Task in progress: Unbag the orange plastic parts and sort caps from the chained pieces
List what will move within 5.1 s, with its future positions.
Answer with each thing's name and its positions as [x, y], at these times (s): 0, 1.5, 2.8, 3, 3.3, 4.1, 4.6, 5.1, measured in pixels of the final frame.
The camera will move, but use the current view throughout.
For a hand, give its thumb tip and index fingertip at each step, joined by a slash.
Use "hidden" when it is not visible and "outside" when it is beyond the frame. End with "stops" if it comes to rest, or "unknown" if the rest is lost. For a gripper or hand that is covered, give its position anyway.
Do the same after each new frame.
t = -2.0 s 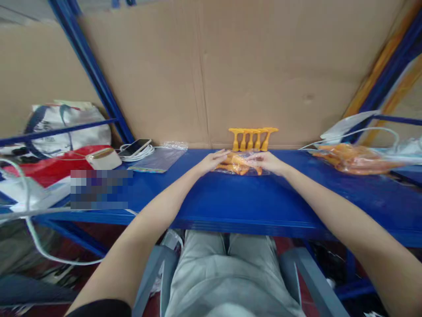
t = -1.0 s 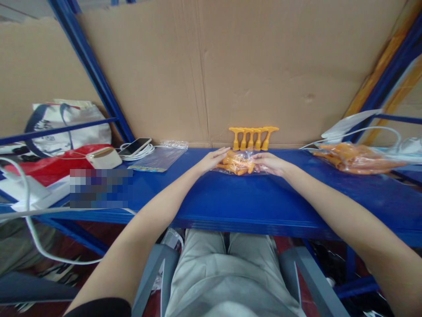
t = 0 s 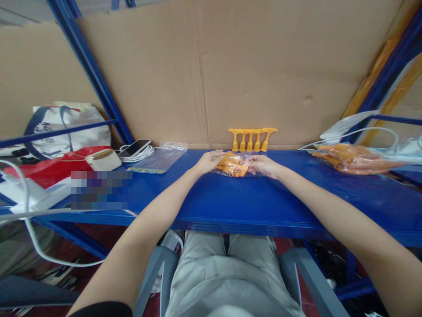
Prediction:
clear zip bag full of orange parts: [235, 165] [236, 165] [233, 174] [231, 173] [228, 175] [228, 178] [230, 179] [232, 177]
left hand: [224, 157]/[226, 156] [223, 159]/[226, 161] [221, 159]/[222, 154] [222, 158]/[222, 154] [219, 158]/[218, 155] [216, 159]/[214, 157] [219, 162]/[214, 160] [210, 160]/[217, 163]
right hand: [241, 165]/[244, 163] [248, 152]/[248, 162] [254, 162]/[256, 162] [253, 159]/[255, 158] [250, 158]/[253, 158] [250, 161]/[250, 160] [247, 162]/[249, 159] [253, 164]/[252, 163]

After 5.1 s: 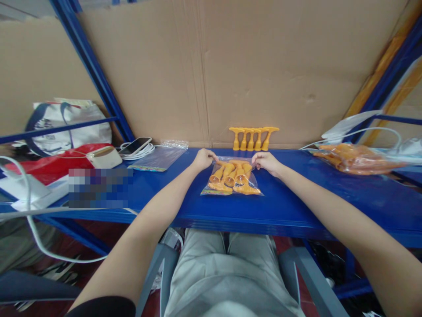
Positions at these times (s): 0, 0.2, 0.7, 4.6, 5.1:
clear zip bag full of orange parts: [232, 176] [232, 175] [232, 175] [369, 149] [359, 148]
left hand: [211, 159]/[218, 162] [211, 160]/[217, 164] [213, 161]/[217, 165] [202, 155]/[204, 149] [180, 162]/[178, 157]
right hand: [254, 163]/[253, 162] [256, 164]/[253, 167] [252, 162]/[254, 169] [344, 140]/[349, 135] [290, 153]/[289, 149]

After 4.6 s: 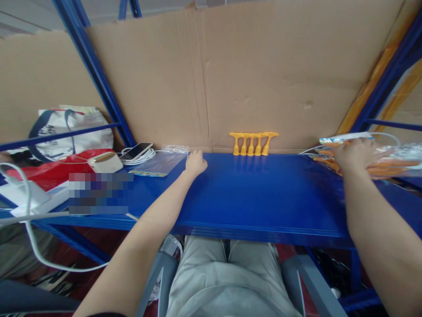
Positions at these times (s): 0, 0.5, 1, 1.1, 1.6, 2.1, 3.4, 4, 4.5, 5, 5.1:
clear zip bag full of orange parts: [369, 154] [359, 153] stops
clear zip bag with green printed strip: [162, 162] [163, 162] [167, 162] [169, 162] [193, 157] [229, 164] [224, 162] [226, 163] [227, 166] stops
orange plastic hammer-shaped part: [268, 144] [268, 144] [268, 144] [268, 144] [268, 144] [268, 144] [268, 143] [270, 140] [263, 151] [254, 160] [256, 161]
left hand: [203, 160]/[205, 154] [181, 167]/[179, 162] [187, 168]/[186, 163] [185, 166]/[186, 163] [194, 165]/[203, 161] [209, 167]/[220, 169] [210, 168]/[218, 170] [212, 169]/[219, 169] [213, 169]/[219, 172] [216, 170]/[218, 171] [217, 170]/[219, 170]
right hand: [344, 145]/[348, 140] [290, 158]/[289, 154] [281, 166]/[279, 162] [280, 166]/[279, 162] [280, 166]/[279, 162] [280, 166]/[278, 163] [261, 157]/[258, 148] [269, 145]/[270, 141] [264, 153]/[264, 149] [256, 160]/[256, 157] [259, 162]/[257, 159]

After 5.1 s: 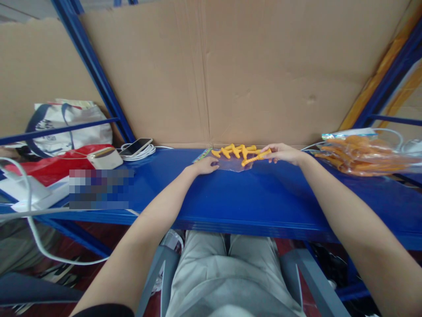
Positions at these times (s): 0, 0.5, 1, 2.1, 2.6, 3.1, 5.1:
orange plastic hammer-shaped part: [257, 158] [261, 162] [261, 162] [257, 162] [253, 161] [243, 167] [233, 159]
left hand: [217, 166]/[219, 166] [227, 165]/[232, 162] [248, 167]/[241, 167] [248, 160]/[245, 159] [250, 160]/[247, 165] [215, 159]/[212, 163] [208, 154]/[204, 155]
right hand: [260, 158]/[258, 155] [267, 164]/[265, 160] [264, 165]/[266, 163] [259, 164]/[259, 164] [249, 167]/[247, 165] [242, 159]/[252, 169] [239, 165]/[232, 159]

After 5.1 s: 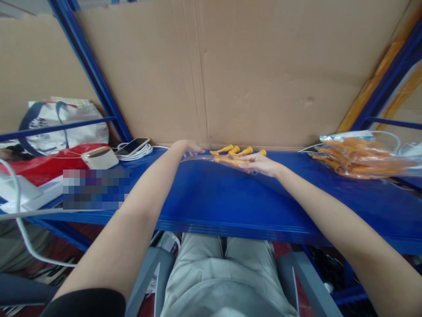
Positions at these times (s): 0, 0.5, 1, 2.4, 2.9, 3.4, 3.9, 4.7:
clear zip bag with green printed strip: [218, 160] [219, 147] [226, 161] [219, 167] stops
orange plastic hammer-shaped part: [229, 160] [233, 145] hidden [199, 173] stops
orange plastic hammer-shaped part: [258, 154] [258, 154] [258, 154] [258, 154] [261, 161] [253, 162] [240, 165] [235, 165]
left hand: [205, 154]/[201, 155] [194, 137]/[200, 133] [208, 155]/[211, 148] [196, 163]/[202, 154] [194, 161]/[197, 152] [193, 160]/[196, 151] [198, 162]/[201, 153] [199, 164]/[204, 156]
right hand: [237, 166]/[230, 160] [239, 153]/[235, 145] unknown

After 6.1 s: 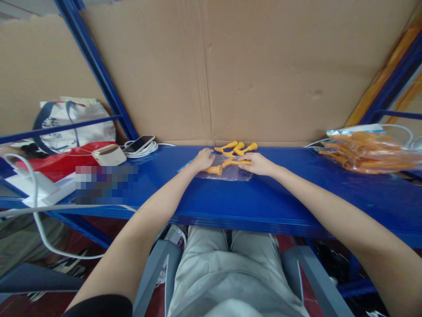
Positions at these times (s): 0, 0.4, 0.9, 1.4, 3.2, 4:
clear zip bag with green printed strip: [221, 168] [221, 169] [231, 168] [231, 168] [223, 163] [223, 160]
orange plastic hammer-shaped part: [237, 162] [233, 167] [229, 161] [231, 163] [217, 158] [217, 158]
orange plastic hammer-shaped part: [248, 149] [248, 149] [248, 149] [248, 149] [250, 148] [266, 156]
left hand: [212, 155]/[213, 151] [209, 150]/[213, 150] [220, 153]/[224, 153] [216, 152]/[222, 153] [215, 163]/[215, 156] [213, 160]/[212, 153]
right hand: [238, 164]/[233, 164] [234, 170]/[227, 167] [236, 166]/[223, 163] [240, 167]/[230, 158] [244, 158]/[239, 153] [267, 162]/[264, 155]

